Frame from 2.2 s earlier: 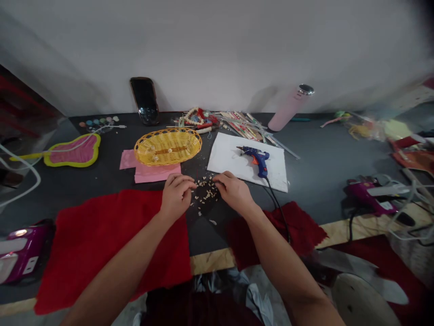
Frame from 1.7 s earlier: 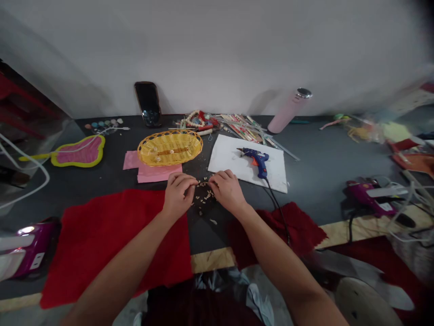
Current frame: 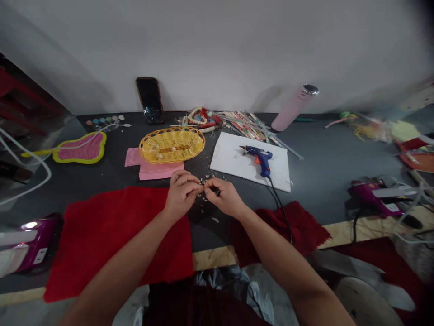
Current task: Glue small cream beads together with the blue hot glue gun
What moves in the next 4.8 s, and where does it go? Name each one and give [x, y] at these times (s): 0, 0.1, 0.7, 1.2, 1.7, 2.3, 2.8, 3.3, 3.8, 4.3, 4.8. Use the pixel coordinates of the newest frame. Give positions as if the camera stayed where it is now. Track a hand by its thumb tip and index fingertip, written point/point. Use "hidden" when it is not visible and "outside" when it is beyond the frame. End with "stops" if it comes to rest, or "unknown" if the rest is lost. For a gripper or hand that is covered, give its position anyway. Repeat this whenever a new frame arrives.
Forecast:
blue hot glue gun: [260, 156] [260, 156] [260, 156] [260, 156] [260, 156] [260, 156] [260, 156] [263, 155] [273, 152] [260, 156] [238, 169]
small cream bead cluster: [203, 187] [204, 187] [204, 188] [200, 186] [200, 186] [196, 184] [192, 186] [187, 187] [191, 186] [200, 178] [200, 170]
left hand: [201, 188]/[203, 189] [201, 188]/[203, 190] [202, 189]/[204, 187] [199, 188]/[201, 188] [200, 192]/[202, 191] [194, 186]/[195, 186] [191, 186]/[190, 185] [183, 183]/[184, 183] [188, 181]/[189, 182] [198, 177]/[197, 175] [198, 173]/[198, 168]
right hand: [208, 189]/[205, 193] [208, 189]/[205, 192] [207, 187]/[206, 192] [206, 189]/[201, 188] [206, 191]/[199, 188] [266, 167]/[263, 161] [273, 168]/[271, 172] [262, 163]/[266, 170] [259, 161]/[261, 159] [253, 171]/[246, 165] [239, 184]/[229, 186]

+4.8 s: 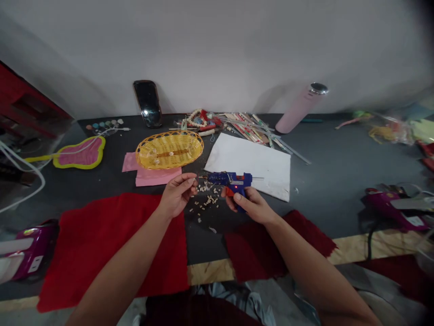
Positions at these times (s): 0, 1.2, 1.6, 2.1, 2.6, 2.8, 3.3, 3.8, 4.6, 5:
blue hot glue gun: [233, 182] [231, 183] [231, 184] [231, 184] [232, 184] [231, 183] [232, 184] [232, 185] [267, 161] [268, 163]
right hand: [236, 195]/[226, 196] [235, 195]/[227, 198] [234, 195]/[227, 200] [234, 195]/[228, 200] [234, 196]/[230, 203] [234, 196]/[230, 202] [234, 197]/[230, 202] [234, 198]/[229, 202] [267, 163]/[263, 173] [270, 163]/[273, 180]

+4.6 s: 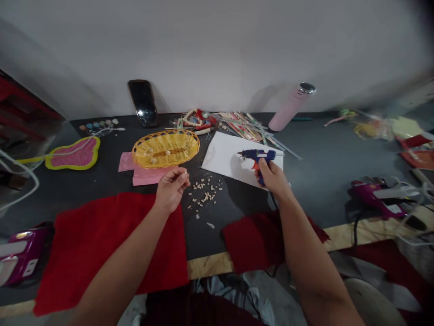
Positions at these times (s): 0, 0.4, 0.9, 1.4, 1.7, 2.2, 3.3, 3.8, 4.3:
small cream bead cluster: [186, 172] [187, 173] [187, 173] [189, 174] [189, 173] [191, 175] [203, 186] stops
left hand: [187, 175]/[186, 171] [187, 176]/[186, 171] [188, 177]/[187, 172] [189, 177]/[188, 172] [190, 178]/[189, 173] [191, 178]/[190, 173] [203, 189]/[204, 185] stops
right hand: [261, 159]/[257, 169] [264, 159]/[267, 176] [226, 180]/[222, 178] [216, 186]/[210, 186] [211, 191]/[207, 190] [209, 193]/[203, 193] [209, 186]/[211, 184] [207, 188]/[211, 185] [208, 187]/[208, 187]

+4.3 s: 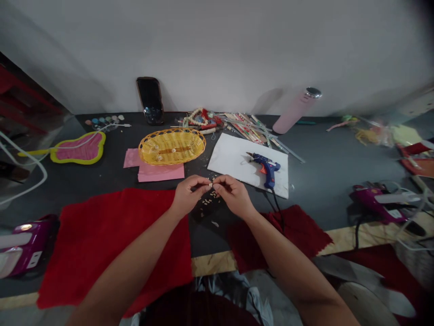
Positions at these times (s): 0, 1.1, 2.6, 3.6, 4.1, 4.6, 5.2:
blue hot glue gun: [267, 165] [267, 165] [267, 165] [267, 165] [273, 164] [252, 159] [232, 179]
small cream bead cluster: [210, 185] [210, 186] [211, 192] [200, 180] [197, 177] [196, 176] [195, 173]
left hand: [210, 187]/[210, 184] [210, 187]/[211, 186] [210, 190]/[211, 198] [198, 178]/[200, 181] [195, 176]/[198, 179] [195, 175]/[199, 177] [192, 173]/[194, 174]
right hand: [215, 185]/[214, 185] [214, 186]/[212, 189] [214, 192]/[210, 194] [274, 175]/[276, 182] [274, 171]/[275, 180] [253, 173]/[245, 170] [234, 192]/[225, 193]

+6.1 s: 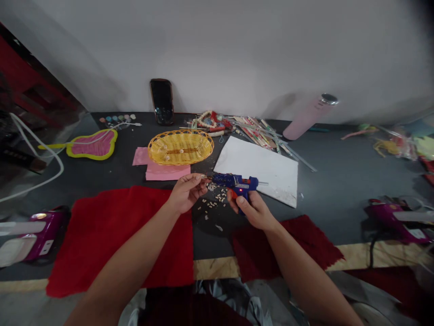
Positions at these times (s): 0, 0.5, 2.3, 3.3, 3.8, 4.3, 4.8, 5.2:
blue hot glue gun: [238, 184] [238, 184] [262, 167] stops
small cream bead cluster: [203, 177] [202, 177] [203, 179] [195, 171] [194, 170] [203, 177] [212, 185] [213, 187]
left hand: [202, 177]/[202, 179] [202, 177]/[202, 178] [201, 178]/[204, 179] [194, 171]/[197, 173] [192, 171]/[196, 172] [202, 177]/[204, 179] [211, 186]/[212, 187] [213, 188]/[214, 190]
right hand: [239, 198]/[231, 201] [239, 198]/[231, 201] [234, 182]/[222, 166] [326, 125]/[309, 145] [231, 182]/[223, 177] [220, 194]/[218, 195] [222, 187]/[219, 189] [219, 189]/[216, 191]

